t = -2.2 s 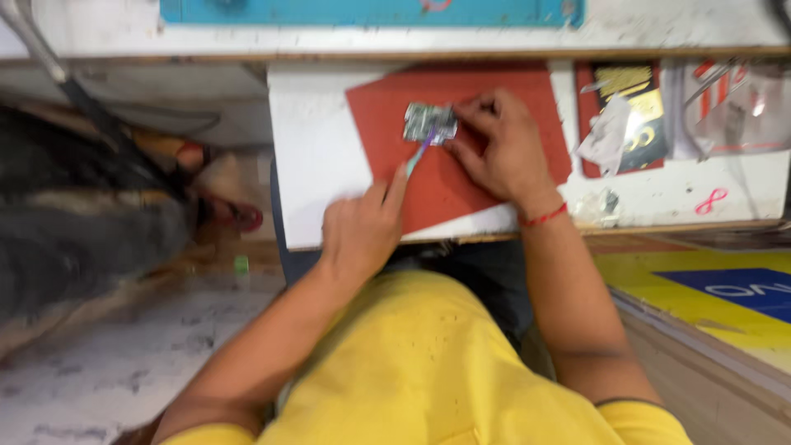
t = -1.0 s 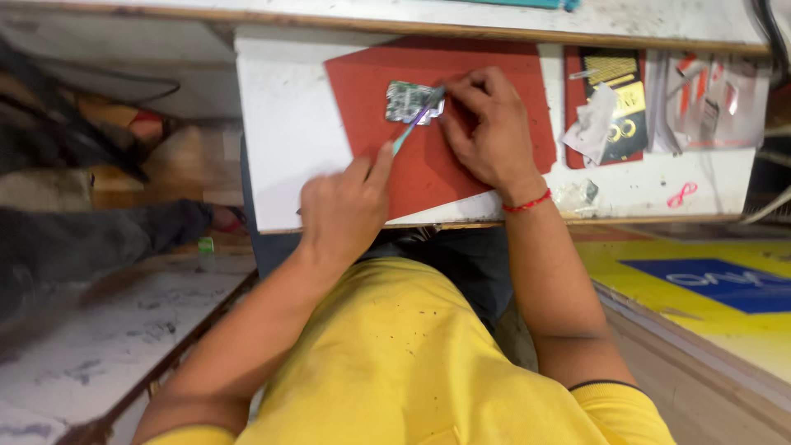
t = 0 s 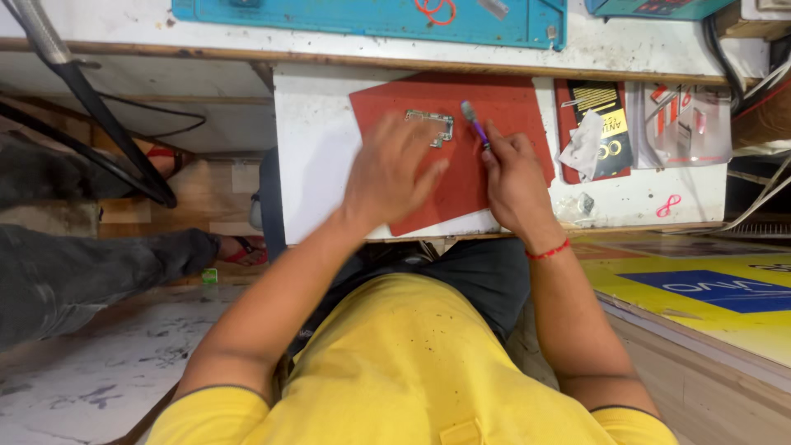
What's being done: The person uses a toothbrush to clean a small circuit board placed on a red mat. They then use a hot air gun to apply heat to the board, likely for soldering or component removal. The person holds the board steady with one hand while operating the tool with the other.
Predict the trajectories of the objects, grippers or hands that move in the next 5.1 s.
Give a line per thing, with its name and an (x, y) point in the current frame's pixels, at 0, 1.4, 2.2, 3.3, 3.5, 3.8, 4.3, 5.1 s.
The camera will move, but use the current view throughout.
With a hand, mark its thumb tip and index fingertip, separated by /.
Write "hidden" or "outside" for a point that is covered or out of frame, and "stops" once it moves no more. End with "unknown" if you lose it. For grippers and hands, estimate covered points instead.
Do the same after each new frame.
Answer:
purple and teal toothbrush: (486, 142) (426, 149) (476, 126) (542, 137) stops
black hot air gun: hidden hidden hidden outside outside (281, 78) (372, 175) (317, 155)
left hand: (441, 165)/(438, 129) (429, 154)/(423, 91) (432, 163)/(423, 103) outside outside (278, 109)/(261, 77) (352, 189)/(336, 159) (375, 142)/(373, 121)
right hand: (486, 151)/(484, 118) (469, 188)/(441, 147) (484, 159)/(471, 121) (478, 174)/(490, 150) (481, 174)/(493, 152) (521, 137)/(509, 126) (434, 187)/(442, 139) (465, 151)/(467, 124)

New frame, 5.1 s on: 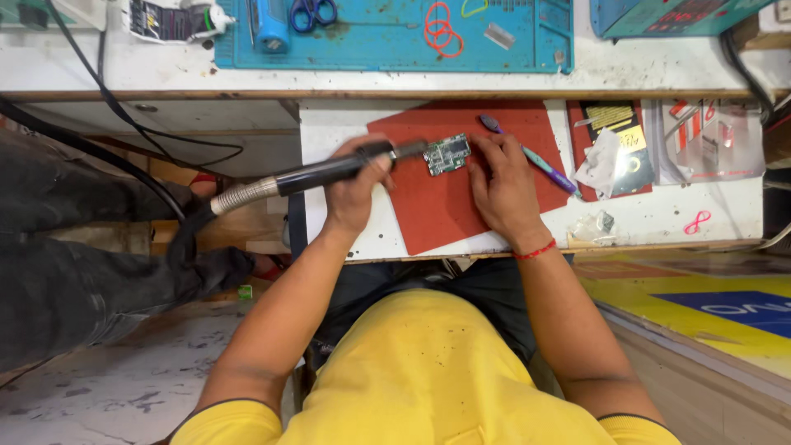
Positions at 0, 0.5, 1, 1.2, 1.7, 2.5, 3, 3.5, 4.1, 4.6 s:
black hot air gun: (331, 171) (353, 181) (364, 190) (360, 191) (356, 187) (359, 183) (360, 187) (345, 178) (353, 185) (356, 184)
left hand: (384, 158)/(383, 138) (414, 171)/(407, 150) (423, 177)/(419, 156) (423, 178)/(417, 155) (419, 175)/(412, 153) (422, 180)/(416, 155) (424, 176)/(416, 151) (411, 165)/(404, 141) (414, 170)/(405, 148) (419, 171)/(410, 147)
right hand: (472, 163)/(473, 137) (471, 164)/(464, 129) (468, 165)/(462, 132) (469, 166)/(466, 129) (469, 162)/(465, 136) (469, 164)/(472, 130) (457, 429)/(441, 393) (477, 149)/(473, 119) (459, 160)/(458, 134) (463, 160)/(461, 136)

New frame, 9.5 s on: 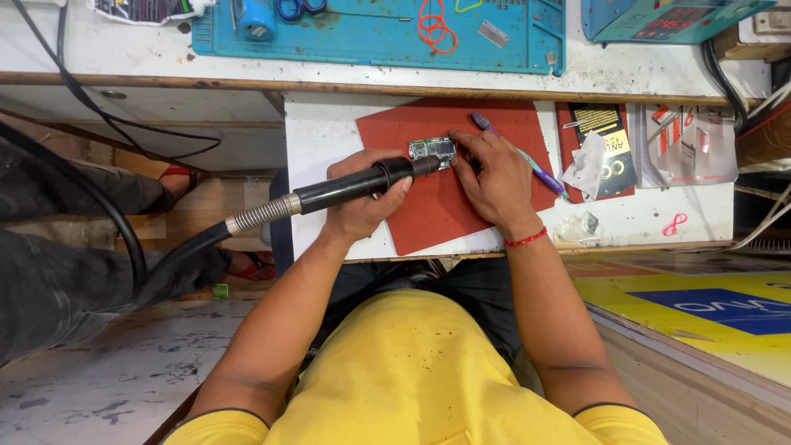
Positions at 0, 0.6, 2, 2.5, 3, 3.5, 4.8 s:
black hot air gun: (345, 188) (335, 182) (340, 186) (343, 187) (342, 188) (341, 192) (326, 183)

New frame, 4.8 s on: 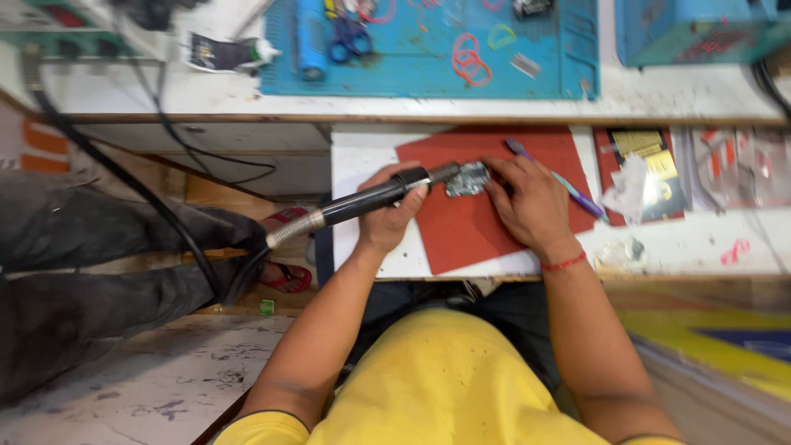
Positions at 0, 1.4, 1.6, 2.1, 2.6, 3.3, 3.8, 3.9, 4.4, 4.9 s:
black hot air gun: (365, 201) (370, 197) (368, 201) (369, 200) (374, 203) (363, 193) (373, 200) (373, 203) (353, 190) (358, 204)
left hand: (428, 192)/(422, 174) (431, 191)/(422, 169) (430, 189)/(420, 167) (432, 193)/(425, 173) (435, 193)/(428, 171) (427, 188)/(419, 167) (432, 192)/(423, 171) (431, 191)/(422, 172) (419, 178)/(410, 158) (417, 184)/(406, 165)
right hand: (488, 184)/(485, 162) (477, 177)/(475, 154) (479, 178)/(475, 155) (479, 177)/(475, 156) (477, 178)/(475, 154) (478, 180)/(476, 156) (472, 183)/(470, 161) (474, 182)/(473, 162) (476, 167)/(470, 145) (469, 163)/(461, 140)

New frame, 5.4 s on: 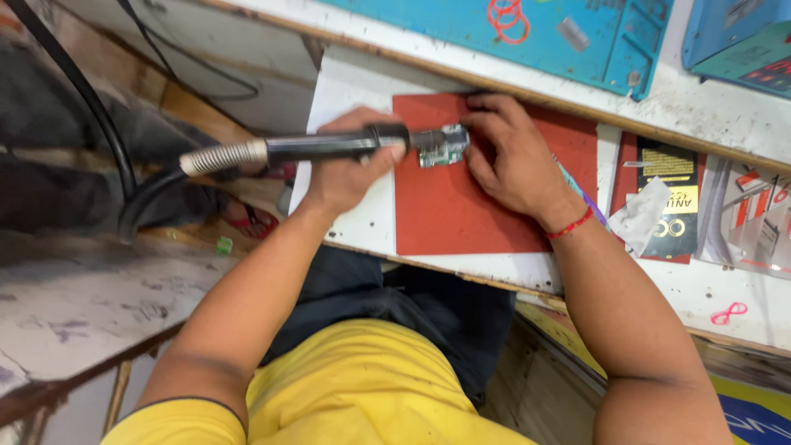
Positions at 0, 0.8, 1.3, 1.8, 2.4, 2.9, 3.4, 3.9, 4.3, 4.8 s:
black hot air gun: (325, 146) (319, 154) (307, 148) (320, 152) (322, 157) (325, 160) (323, 155) (308, 148) (326, 157) (325, 162)
left hand: (402, 150)/(398, 130) (398, 148)/(391, 125) (387, 138)/(382, 124) (399, 152)/(393, 134) (399, 153)/(395, 134) (404, 151)/(397, 130) (399, 148)/(390, 123) (396, 151)/(388, 131) (401, 153)/(395, 129) (403, 160)/(395, 140)

